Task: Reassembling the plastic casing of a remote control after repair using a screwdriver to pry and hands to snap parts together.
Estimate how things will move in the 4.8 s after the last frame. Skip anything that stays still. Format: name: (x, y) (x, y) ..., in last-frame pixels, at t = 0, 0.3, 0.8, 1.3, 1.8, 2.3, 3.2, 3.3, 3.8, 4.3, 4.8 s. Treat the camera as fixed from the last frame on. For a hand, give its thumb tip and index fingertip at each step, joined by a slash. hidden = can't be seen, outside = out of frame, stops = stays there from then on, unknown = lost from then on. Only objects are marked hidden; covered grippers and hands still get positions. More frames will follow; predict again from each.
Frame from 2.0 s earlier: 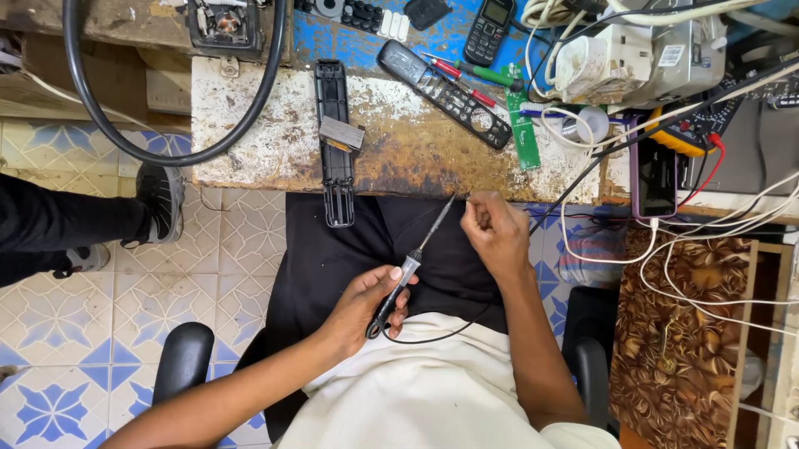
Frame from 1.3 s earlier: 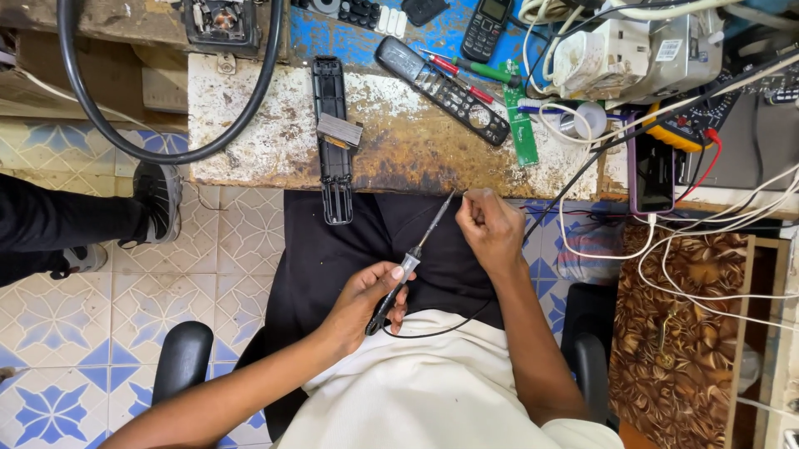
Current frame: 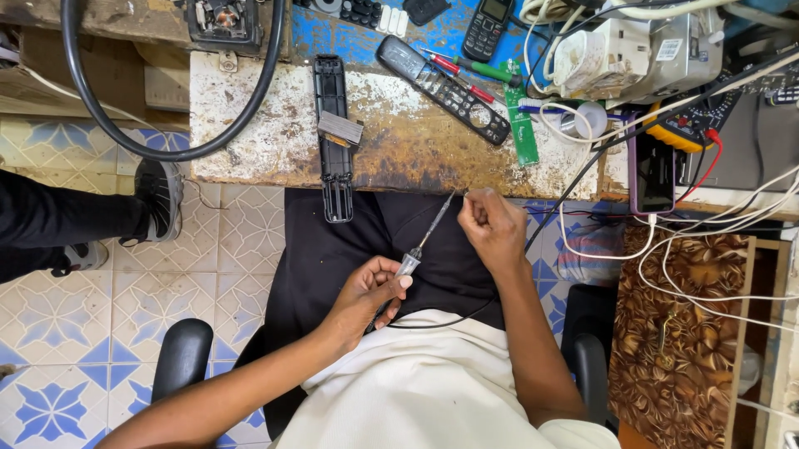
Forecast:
thin metal tweezers: hidden hidden hidden hidden hidden (473, 185) (455, 192) (456, 192) (464, 192) (486, 174) (488, 176)
left hand: (408, 280)/(405, 274) (408, 281)/(404, 275) (396, 269)/(409, 278) (392, 266)/(413, 280) (393, 266)/(407, 274) (392, 264)/(410, 281) (389, 259)/(407, 281) (390, 260)/(407, 281) (388, 261)/(406, 281) (397, 277)/(408, 279) (403, 286)/(406, 284)
right hand: (470, 199)/(468, 201) (471, 201)/(468, 204) (472, 199)/(469, 199) (471, 199)/(468, 201) (469, 198)/(468, 201) (481, 192)/(482, 189) (465, 196)/(464, 198) (466, 196)/(464, 196) (475, 189)/(473, 189) (495, 180)/(492, 172) (498, 185)/(494, 178)

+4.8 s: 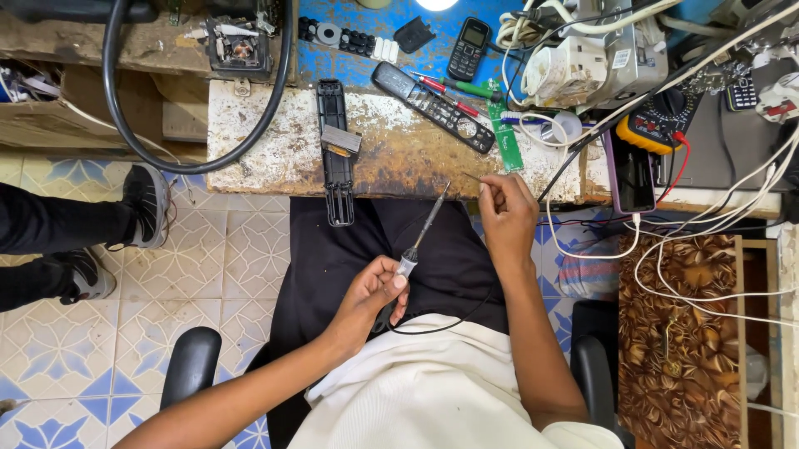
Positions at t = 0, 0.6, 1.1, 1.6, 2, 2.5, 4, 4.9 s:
thin metal tweezers: (477, 178) (475, 172) (475, 171) (474, 170) (474, 170) (473, 173) (471, 197) (462, 202)
right hand: (487, 186)/(483, 180) (492, 177)/(487, 166) (492, 180)/(488, 168) (492, 180)/(487, 168) (492, 180)/(487, 167) (485, 187)/(480, 179) (482, 198)/(476, 194) (470, 208)/(465, 204)

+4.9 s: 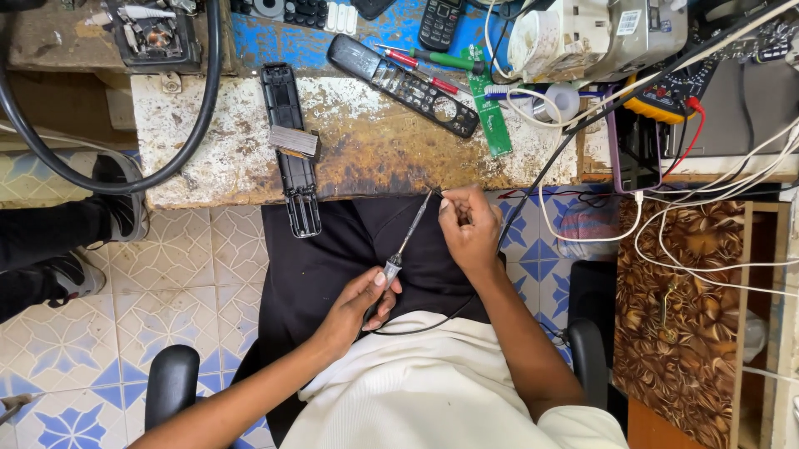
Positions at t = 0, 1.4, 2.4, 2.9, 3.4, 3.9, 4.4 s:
right hand: (451, 201)/(445, 198) (461, 193)/(462, 189) (450, 195)/(444, 192) stops

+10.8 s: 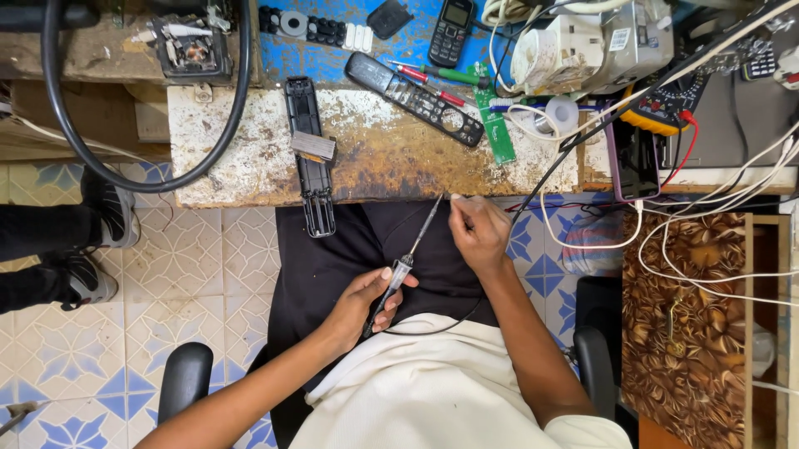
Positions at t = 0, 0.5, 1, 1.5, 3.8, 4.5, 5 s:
soldering iron: (401, 269) (404, 279) (402, 290) (376, 288) hidden hidden hidden
left hand: (388, 273)/(413, 280) (392, 281)/(417, 299) (389, 293)/(417, 305) (371, 303)/(398, 291) (371, 289)/(389, 283) stops
right hand: (456, 197)/(453, 197) (474, 167)/(472, 152) outside (418, 336)/(425, 327) unknown

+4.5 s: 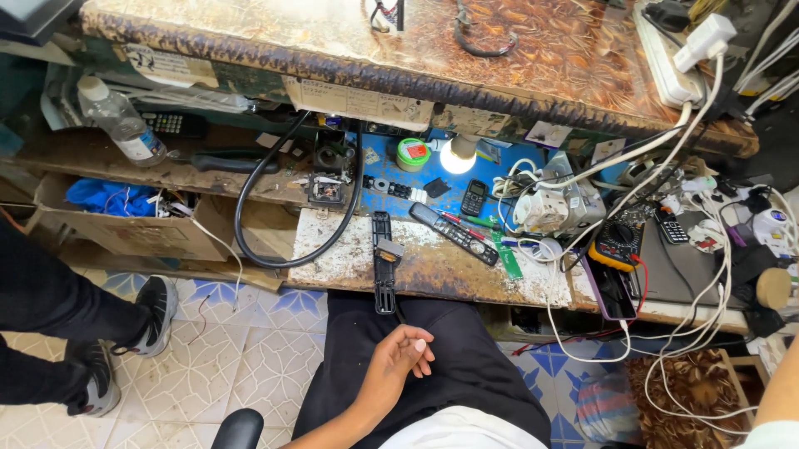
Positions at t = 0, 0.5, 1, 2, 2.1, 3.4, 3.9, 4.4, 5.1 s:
black remote back casing: (383, 264) (383, 264) (383, 264) (383, 264) (383, 264) (383, 264) (383, 264) (370, 279) (348, 287)
small grey metal block: (390, 249) (390, 249) (390, 249) (390, 249) (390, 249) (417, 236) stops
left hand: (423, 339)/(433, 342) (421, 339)/(431, 342) (407, 339)/(419, 337) (352, 277)/(354, 270) (353, 277)/(354, 271) (369, 295)/(381, 274) (373, 296)/(383, 283) (366, 294)/(353, 264) (342, 285)/(364, 262)

